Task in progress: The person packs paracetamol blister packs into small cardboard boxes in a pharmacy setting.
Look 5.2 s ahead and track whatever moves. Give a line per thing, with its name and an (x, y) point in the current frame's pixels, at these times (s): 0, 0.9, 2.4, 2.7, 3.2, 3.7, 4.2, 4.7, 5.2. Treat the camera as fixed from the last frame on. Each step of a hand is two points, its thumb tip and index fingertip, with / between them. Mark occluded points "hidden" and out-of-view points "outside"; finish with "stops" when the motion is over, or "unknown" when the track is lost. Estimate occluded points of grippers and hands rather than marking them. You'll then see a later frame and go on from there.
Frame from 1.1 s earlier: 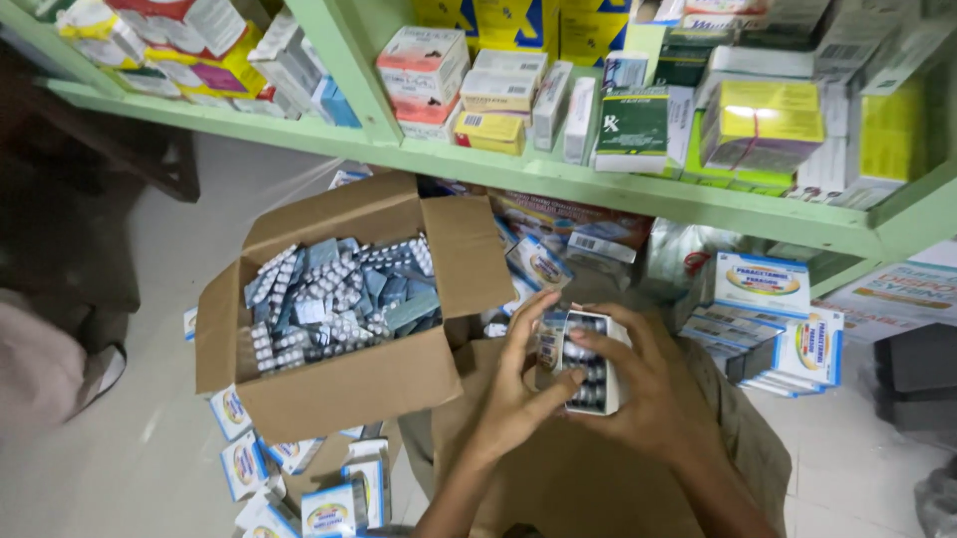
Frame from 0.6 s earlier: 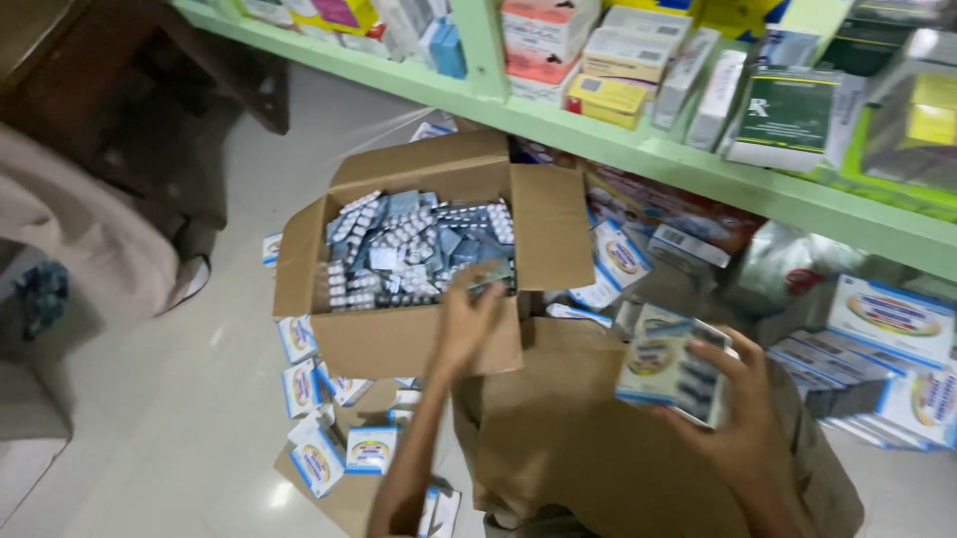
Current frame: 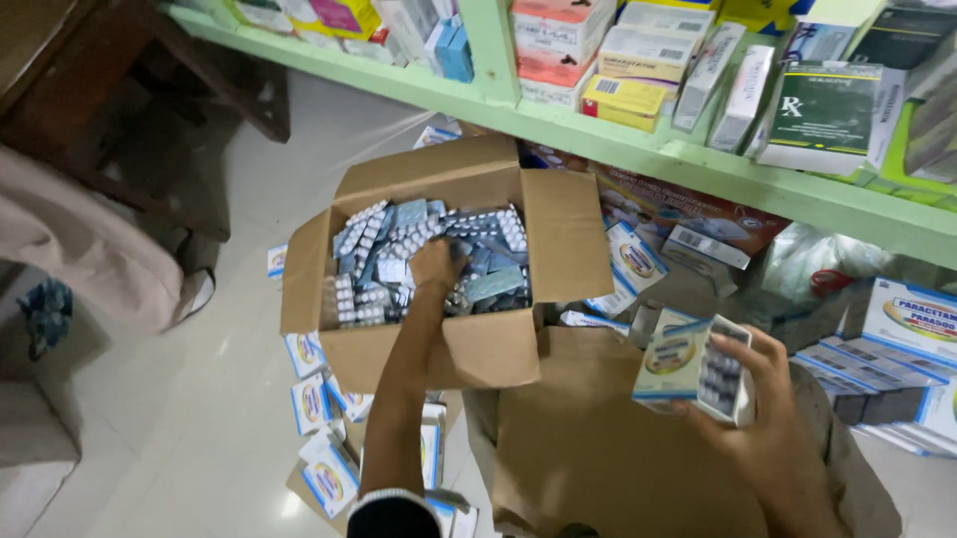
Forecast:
open white and blue paracetamol box: (694, 368) (717, 394) (712, 446) (701, 444) (694, 439) (692, 435) (692, 439) (708, 451) (692, 457)
silver-blue tablet blister pack: hidden (462, 251) (692, 428) (707, 444) (698, 429) (694, 433) (686, 431) hidden hidden
left hand: (471, 259)/(454, 247) (429, 251)/(436, 250) (648, 442)/(646, 378) (678, 466)/(744, 436) (680, 464)/(791, 451) (647, 474)/(785, 470) (653, 465)/(778, 441) (699, 472)/(751, 407) (684, 466)/(730, 375)
right hand: (678, 409)/(715, 342) (697, 434)/(738, 365) (647, 488)/(701, 425) (640, 485)/(686, 419) (642, 478)/(686, 414) (646, 472)/(688, 409) (647, 469)/(683, 410) (643, 464)/(685, 410) (627, 480)/(665, 426)

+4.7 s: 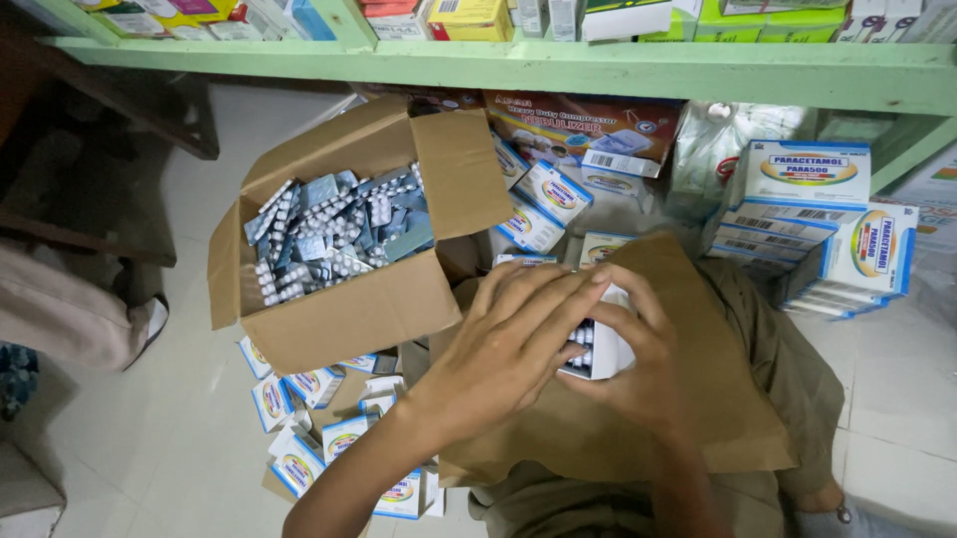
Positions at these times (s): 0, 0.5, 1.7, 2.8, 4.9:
open white and blue paracetamol box: (594, 332) (577, 340) (575, 331) (577, 329) (600, 314)
left hand: (579, 349)/(600, 274) (560, 345)/(578, 250) (565, 319)/(561, 264) (556, 302)/(562, 256) unknown
right hand: (557, 365)/(576, 303) (541, 382)/(558, 321) (542, 377)/(580, 303) (543, 374)/(574, 292) (581, 367)/(596, 294)

